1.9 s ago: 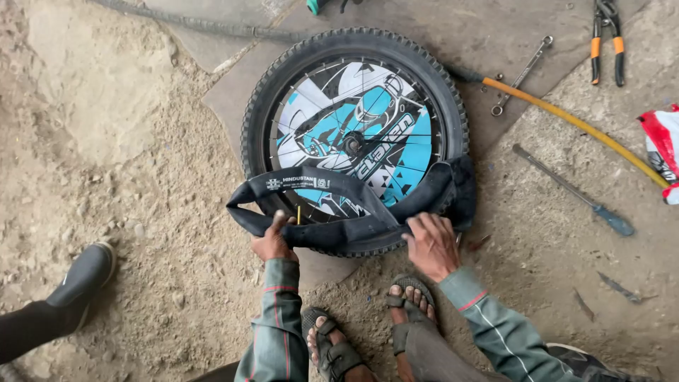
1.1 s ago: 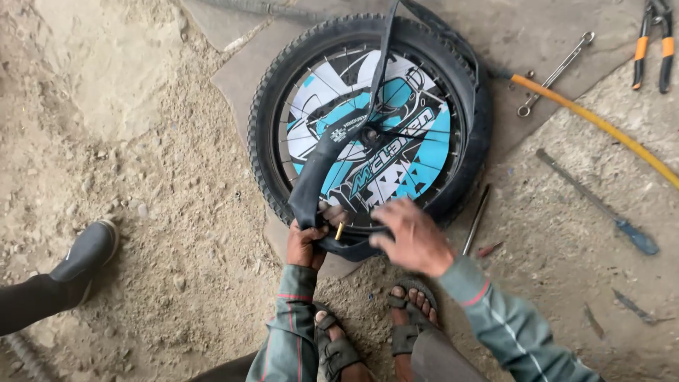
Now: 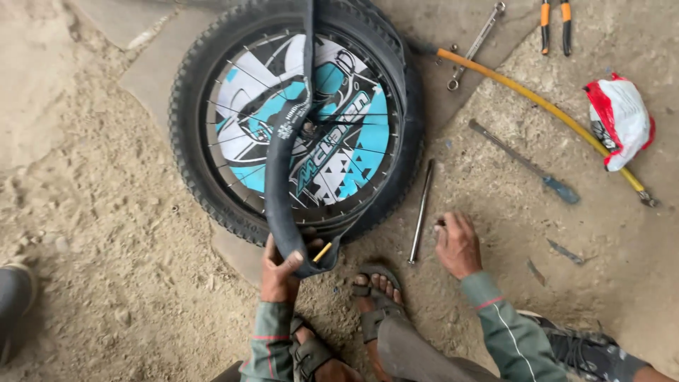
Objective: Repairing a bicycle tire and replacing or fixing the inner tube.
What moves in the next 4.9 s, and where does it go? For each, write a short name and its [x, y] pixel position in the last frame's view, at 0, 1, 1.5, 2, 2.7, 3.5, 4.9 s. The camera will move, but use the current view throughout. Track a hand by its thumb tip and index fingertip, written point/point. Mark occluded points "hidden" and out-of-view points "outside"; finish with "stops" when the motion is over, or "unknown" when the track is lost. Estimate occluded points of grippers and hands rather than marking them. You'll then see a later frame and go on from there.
small red-handled valve tool: hidden [353, 206] [353, 204] [343, 207] [339, 212] [329, 204] [325, 198]
left hand: [300, 249]/[292, 222] [326, 241]/[296, 218] [323, 240]/[294, 216] [321, 242]/[291, 217] [322, 236]/[284, 214] [313, 236]/[289, 218] [310, 234]/[278, 212]
right hand: [441, 227]/[440, 222] [350, 207]/[355, 194] [349, 205]/[354, 192] [347, 210]/[344, 192] [337, 199]/[337, 192] [332, 201]/[325, 184] [322, 197]/[313, 178]

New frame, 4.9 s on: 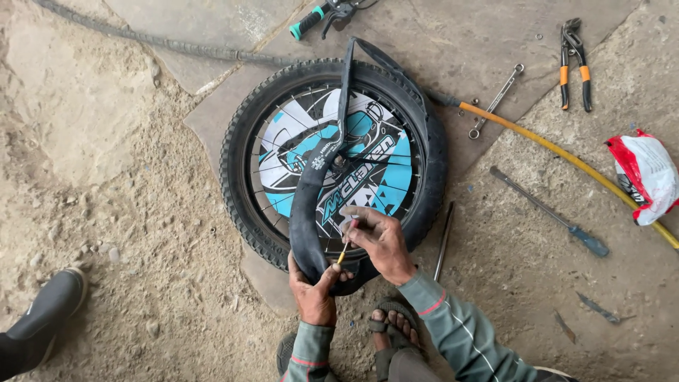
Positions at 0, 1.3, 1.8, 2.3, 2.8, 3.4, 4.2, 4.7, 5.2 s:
small red-handled valve tool: [351, 230] [354, 230] [356, 231] [355, 232] [361, 231] [358, 231] [363, 230] [465, 170] [470, 158]
right hand: [348, 228]/[342, 211] [354, 238]/[345, 209] [347, 243]/[345, 215] [347, 245]/[343, 211] [353, 246]/[347, 206] [352, 247]/[346, 207] [362, 250]/[350, 209] [451, 176]/[471, 149] [470, 154]/[497, 138]

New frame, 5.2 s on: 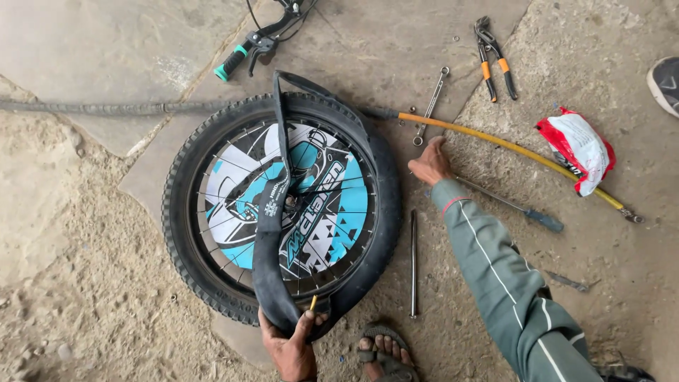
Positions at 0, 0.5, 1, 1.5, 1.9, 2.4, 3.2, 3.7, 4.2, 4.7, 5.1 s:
black inner tube: [271, 212] [271, 215] [277, 210] [273, 222] [260, 197] [262, 207] [259, 212] [267, 216] [265, 215] [259, 219] [259, 220]
steel rod tool: [414, 263] [414, 263] [433, 240] [424, 257] stops
left hand: [309, 311]/[271, 294] [307, 307]/[276, 292] [299, 303]/[278, 290] [282, 277]/[248, 267] [243, 301]/[230, 299] [266, 301]/[246, 298] [295, 285]/[266, 290] [324, 288]/[313, 269] [322, 294]/[318, 271] [320, 299]/[316, 280] [303, 301]/[302, 279]
right hand: [417, 160]/[439, 140] [417, 178]/[430, 171] [432, 255]/[441, 228] [385, 277]/[365, 256] [388, 266]/[383, 264] [395, 285]/[393, 275] [342, 251]/[325, 244] [345, 259]/[328, 250] [347, 266]/[336, 258] [347, 264]/[338, 259] [355, 257]/[343, 255]

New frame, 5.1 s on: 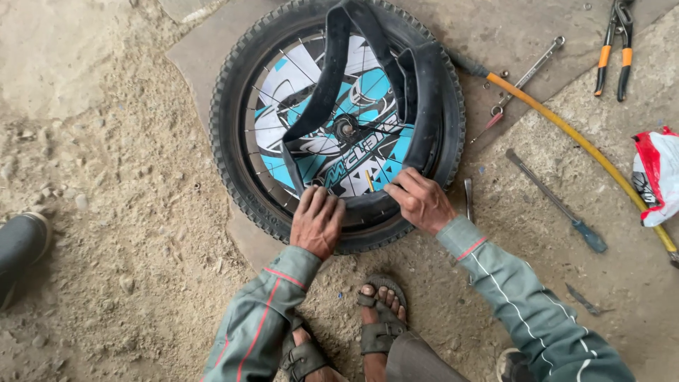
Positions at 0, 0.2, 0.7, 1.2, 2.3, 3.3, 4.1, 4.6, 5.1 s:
black inner tube: [312, 119] [311, 116] [315, 128] [314, 131] [321, 145] [333, 158] [335, 160] stops
bicycle wheel with blue and white disc: [345, 126] [345, 126] [345, 126] [348, 135] [350, 145] [350, 149] [353, 154] stops
left hand: [334, 217]/[340, 194] [333, 213]/[337, 198] [344, 240]/[344, 222] [354, 248]/[354, 203] [360, 263]/[360, 254] [366, 264]/[369, 254] [369, 273]/[377, 254] stops
right hand: [399, 191]/[388, 184] [392, 191]/[385, 187] [392, 208]/[383, 203] [391, 217]/[387, 215] [403, 259]/[388, 236] [399, 256]/[390, 243] [400, 259]/[390, 239] [398, 261]/[388, 243] [394, 263]/[387, 245]

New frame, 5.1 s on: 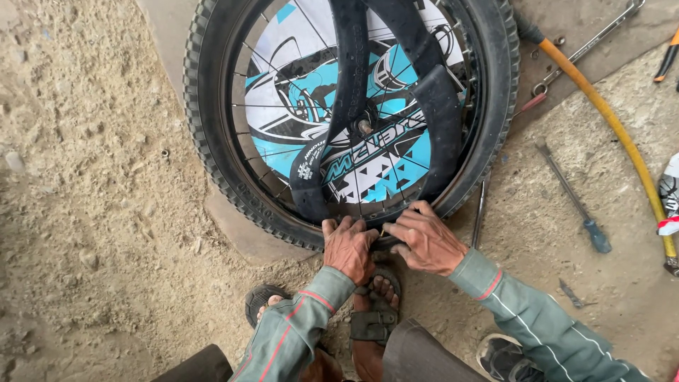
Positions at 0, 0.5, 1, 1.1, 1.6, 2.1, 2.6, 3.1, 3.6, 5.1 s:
black inner tube: [337, 123] [335, 124] [335, 129] [335, 129] [332, 127] [333, 127] [334, 127] [332, 129] [329, 123] [332, 103]
left hand: [365, 255]/[374, 236] [369, 250]/[374, 244] [372, 251]/[371, 246] [369, 253]/[371, 247] [369, 255]/[371, 244] [364, 263]/[363, 249] [362, 262]/[365, 245] [364, 261]/[366, 243] [364, 263]/[363, 240] [364, 249]/[359, 233]
right hand: [395, 250]/[389, 232] [396, 251]/[392, 235] [396, 247]/[386, 231] [394, 246]/[388, 232] [390, 254]/[382, 234] [385, 253]/[379, 240] [385, 254]/[378, 236] [384, 249]/[380, 238] [388, 251]/[379, 238] [401, 253]/[420, 228]

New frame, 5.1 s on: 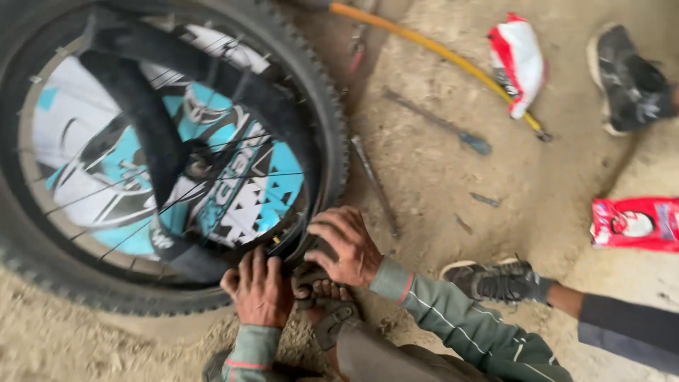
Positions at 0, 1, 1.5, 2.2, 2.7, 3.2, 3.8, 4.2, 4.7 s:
black inner tube: [164, 164] [167, 133] [164, 120] [159, 123] [153, 131] [151, 123] [152, 120] [152, 116] [155, 116]
bicycle wheel with blue and white disc: [194, 164] [203, 138] [200, 131] [197, 127] [189, 132] [186, 124] stops
left hand: [287, 272]/[274, 260] [287, 270]/[273, 227] [287, 261]/[270, 220] [279, 257]/[266, 220] [274, 272]/[256, 229] [277, 262]/[252, 228] stops
right hand: [308, 261]/[312, 230] [432, 189]/[437, 181] [459, 104]/[464, 104] [478, 25]/[489, 22] [300, 203]/[300, 204] [260, 215]/[252, 213] stops

